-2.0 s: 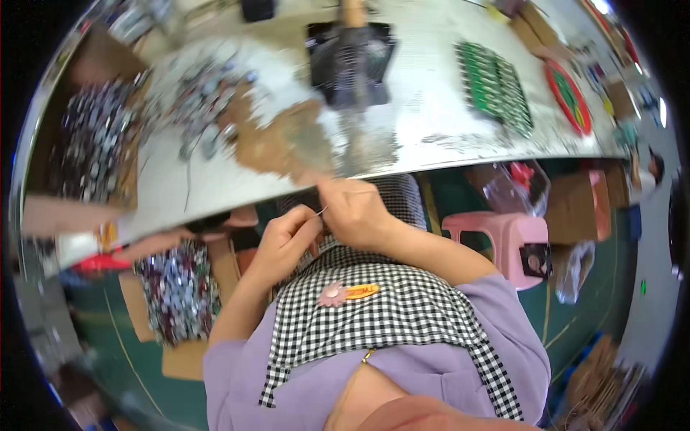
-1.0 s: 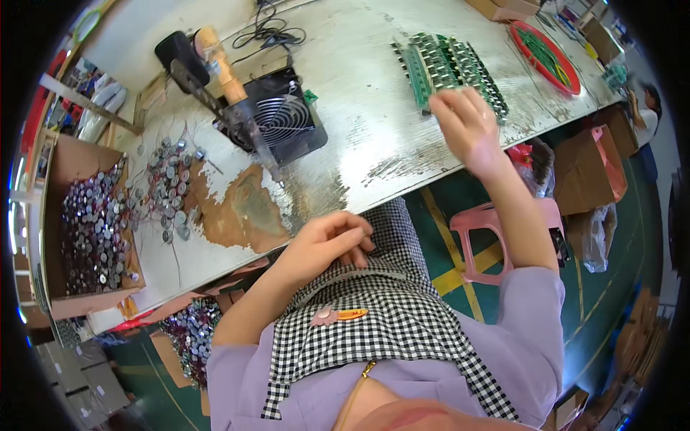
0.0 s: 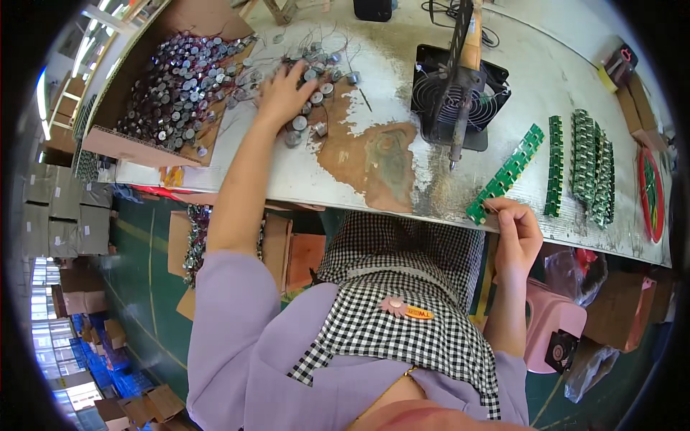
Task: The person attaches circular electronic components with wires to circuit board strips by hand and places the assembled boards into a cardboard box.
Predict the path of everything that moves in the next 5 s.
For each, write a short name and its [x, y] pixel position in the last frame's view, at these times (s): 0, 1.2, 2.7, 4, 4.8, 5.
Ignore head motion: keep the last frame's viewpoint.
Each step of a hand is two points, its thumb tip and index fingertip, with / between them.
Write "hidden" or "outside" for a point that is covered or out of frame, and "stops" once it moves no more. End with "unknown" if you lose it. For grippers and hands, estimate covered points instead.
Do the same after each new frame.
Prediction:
green circuit board strip: [507, 175] [519, 156] [514, 141] [510, 142] [500, 171] [487, 171]
thin solder wire: [491, 210] [492, 190] [460, 185] hidden hidden hidden
left hand: [312, 83]/[305, 64] [365, 45]/[371, 37] [437, 167]/[437, 167] [440, 174]/[438, 173] [436, 191]/[433, 184] [375, 67]/[377, 56]
right hand: [504, 213]/[501, 216] [503, 198]/[501, 202] [467, 197]/[477, 202] [461, 197]/[470, 202] [485, 194]/[485, 194] [488, 185]/[484, 183]

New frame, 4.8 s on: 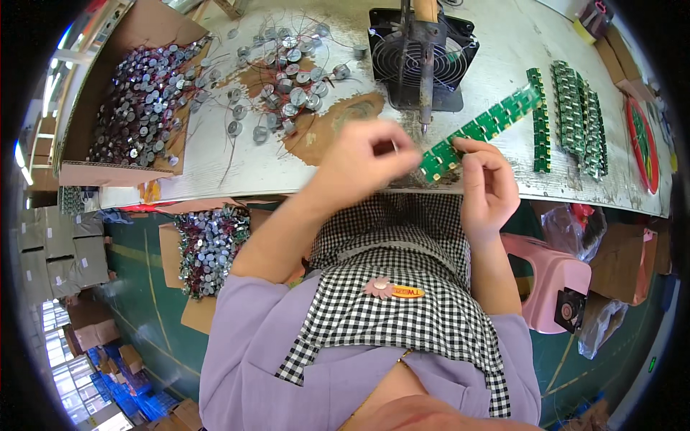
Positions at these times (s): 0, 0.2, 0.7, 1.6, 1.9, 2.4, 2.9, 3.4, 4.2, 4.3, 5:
green circuit board strip: [480, 129] [466, 132] [459, 123] [475, 111] [473, 104] [472, 113] [471, 98] [469, 130] [462, 132] [462, 131] [464, 120]
thin solder wire: hidden hidden hidden [431, 154] [431, 150] [432, 164] [429, 151] [436, 150] [446, 147] [446, 147] hidden
left hand: [412, 160]/[409, 153] [331, 43]/[332, 30] [290, 12]/[282, 3] [407, 146]/[402, 144] [410, 139]/[406, 139] [411, 149]/[405, 148] [407, 143]/[401, 141] [413, 163]/[408, 155] [275, 23]/[270, 25] [269, 23]/[265, 26] [408, 154]/[400, 153]
right hand: [466, 156]/[466, 156] [469, 146]/[464, 145] [464, 143]/[457, 142] [443, 166]/[454, 168] [442, 160]/[452, 163] [440, 172]/[452, 173] [438, 158]/[446, 159] [468, 155]/[466, 156] [456, 155]/[458, 159] [456, 156]/[458, 160] [445, 163]/[451, 163]

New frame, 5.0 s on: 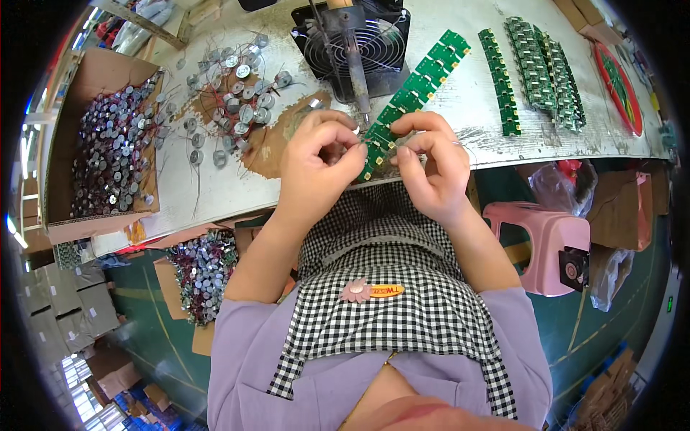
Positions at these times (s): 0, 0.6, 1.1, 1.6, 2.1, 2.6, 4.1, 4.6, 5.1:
green circuit board strip: [412, 99] [410, 90] [402, 102] [403, 109] [408, 122] [406, 117] [398, 120] [392, 118] [392, 120]
thin solder wire: hidden hidden hidden hidden hidden [408, 123] [384, 140] hidden hidden
left hand: [361, 147]/[353, 148] [360, 138]/[357, 139] [361, 138]/[357, 138] [365, 144]/[360, 144] [270, 74]/[259, 68] [193, 48]/[198, 41] [342, 150]/[345, 147] [353, 135]/[357, 136] [357, 139]/[359, 137]
right hand: [401, 149]/[407, 147] [393, 144]/[399, 141] [393, 148]/[400, 149] [391, 152]/[400, 147] [422, 125]/[418, 129] [416, 129]/[419, 132] [398, 149]/[403, 149] [393, 146]/[401, 147] [391, 148]/[399, 148]

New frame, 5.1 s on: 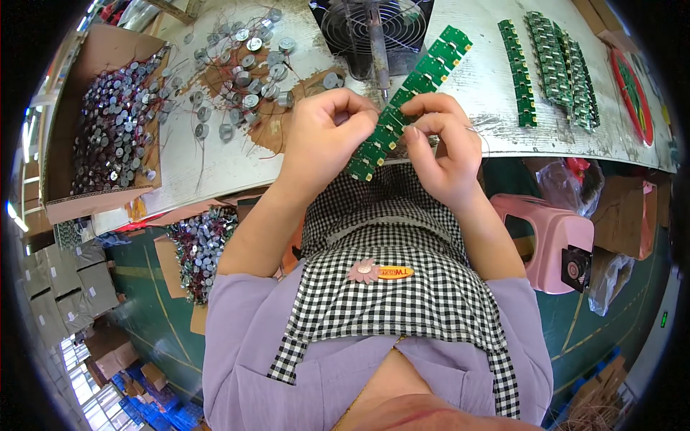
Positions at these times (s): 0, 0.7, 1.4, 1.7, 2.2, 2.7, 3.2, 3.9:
green circuit board strip: [410, 99] [412, 84] [411, 96] [417, 116] [408, 120] [409, 118] [405, 106] [402, 105]
left hand: [372, 116]/[374, 115] [376, 105]/[370, 102] [374, 115]/[369, 113] [377, 120]/[372, 109] [283, 64]/[292, 59] [240, 52]/[248, 53] [322, 113]/[330, 115] [374, 112]/[373, 111]
right hand: [407, 127]/[415, 128] [404, 117]/[414, 115] [402, 125]/[411, 122] [436, 109]/[439, 113] [429, 111]/[428, 117] [426, 112]/[429, 117] [411, 122]/[418, 120] [407, 122]/[414, 119]

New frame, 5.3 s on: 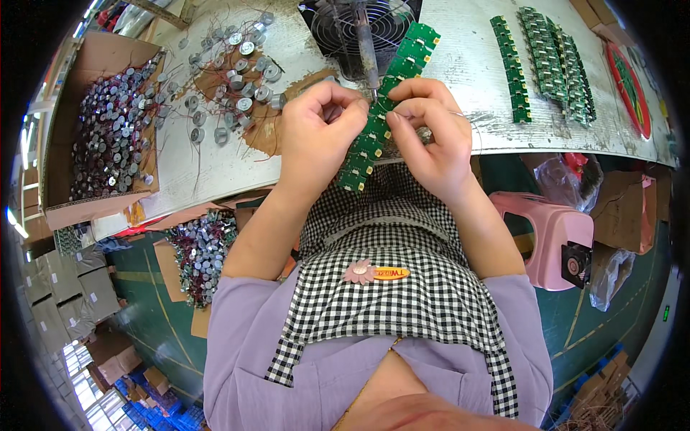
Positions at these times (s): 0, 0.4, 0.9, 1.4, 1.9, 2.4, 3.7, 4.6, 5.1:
green circuit board strip: [387, 106] [400, 113] [385, 137] [386, 142] [389, 131] [384, 130] [378, 118] [382, 130] [382, 128]
left hand: [362, 103]/[360, 105] [377, 127]/[370, 127] [286, 105]/[279, 92] [248, 92]/[250, 85] [283, 94]/[284, 84] [365, 121]/[363, 116] [365, 96]/[361, 98] [366, 119]/[363, 118] [369, 117]/[365, 117]
right hand: [393, 116]/[400, 112] [396, 135]/[401, 131] [427, 108]/[422, 108] [408, 110]/[412, 114] [407, 116]/[413, 118] [401, 129]/[408, 128] [397, 109]/[404, 105] [390, 119]/[397, 113] [393, 116]/[398, 113]

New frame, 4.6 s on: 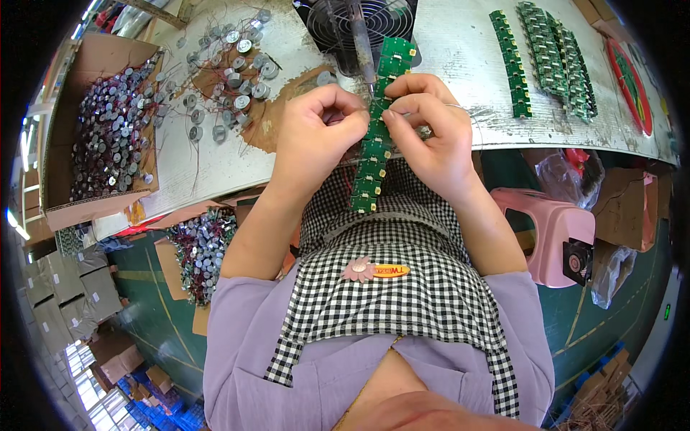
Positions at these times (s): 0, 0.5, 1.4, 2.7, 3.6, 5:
green circuit board strip: [379, 125] [380, 123] [379, 126] [378, 136] [377, 140] [373, 130]
left hand: [364, 115]/[361, 113] [366, 113]/[362, 113] [367, 112]/[360, 112] [337, 91]/[321, 70] [193, 72]/[194, 70] [361, 102]/[360, 100]
right hand: [388, 114]/[394, 108] [391, 111]/[396, 108] [392, 113]/[398, 108] [416, 100]/[414, 101] [406, 120]/[410, 119] [398, 117]/[405, 115]

